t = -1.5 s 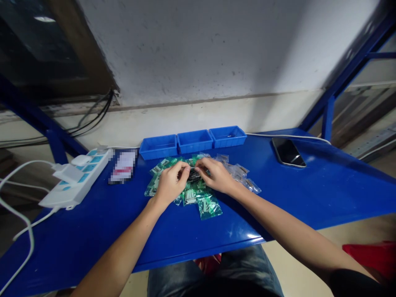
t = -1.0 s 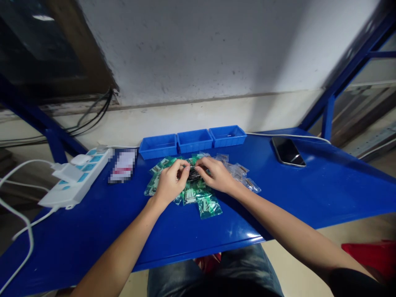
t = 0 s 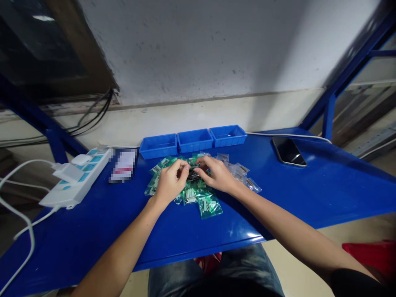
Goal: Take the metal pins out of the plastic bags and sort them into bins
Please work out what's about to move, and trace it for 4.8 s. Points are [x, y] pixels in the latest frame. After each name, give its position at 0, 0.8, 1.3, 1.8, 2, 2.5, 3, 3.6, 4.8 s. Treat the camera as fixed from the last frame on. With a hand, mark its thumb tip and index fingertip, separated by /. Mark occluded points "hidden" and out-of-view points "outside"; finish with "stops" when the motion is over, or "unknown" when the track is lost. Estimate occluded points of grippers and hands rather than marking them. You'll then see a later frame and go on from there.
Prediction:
thin metal pin: [192, 167] [193, 166] [193, 166] [194, 166] [192, 167] [191, 169] [192, 166] [193, 165] [217, 144]
left hand: [188, 167]/[188, 170] [190, 169]/[190, 165] [189, 168]/[190, 166] [190, 169]/[191, 168] [188, 169]/[190, 170] [187, 168]/[187, 177] [188, 167]/[189, 170] [188, 167]/[189, 167] [193, 178]/[193, 179]
right hand: [196, 170]/[196, 166] [198, 166]/[199, 168] [197, 169]/[196, 166] [198, 168]/[196, 167] [197, 169]/[195, 169] [194, 171]/[193, 172] [197, 167]/[196, 166] [198, 166]/[197, 167] [217, 147]/[218, 147]

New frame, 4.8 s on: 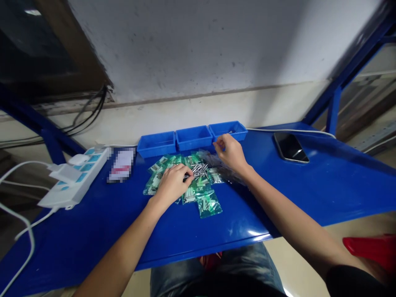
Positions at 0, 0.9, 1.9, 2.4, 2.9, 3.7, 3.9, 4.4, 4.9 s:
left hand: [191, 176]/[191, 177] [187, 167]/[188, 168] stops
right hand: [216, 144]/[217, 145] [194, 166]/[195, 168] [194, 163]/[195, 166] [194, 164]/[194, 167] stops

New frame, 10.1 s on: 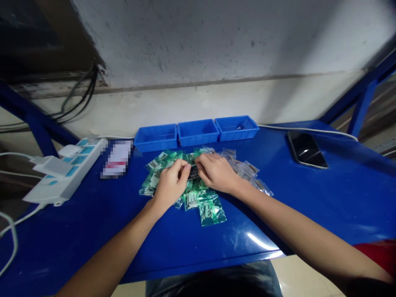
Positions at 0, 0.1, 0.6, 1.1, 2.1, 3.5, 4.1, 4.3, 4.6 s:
thin metal pin: hidden hidden hidden [195, 163] [194, 168] [258, 126] [295, 88] [234, 130] hidden
left hand: [188, 167]/[188, 172] [190, 168]/[189, 171] [184, 165]/[184, 170] [189, 168]/[189, 164] [185, 168]/[185, 175] [196, 177]/[196, 170] [194, 175]/[195, 177] [193, 171]/[195, 171] [191, 170]/[194, 172]
right hand: [199, 166]/[197, 168] [200, 166]/[198, 169] [198, 166]/[194, 164] [204, 162]/[208, 170] [202, 169]/[199, 168] [257, 134]/[260, 128] [301, 104]/[300, 93] [232, 137]/[231, 132] [200, 171]/[196, 171]

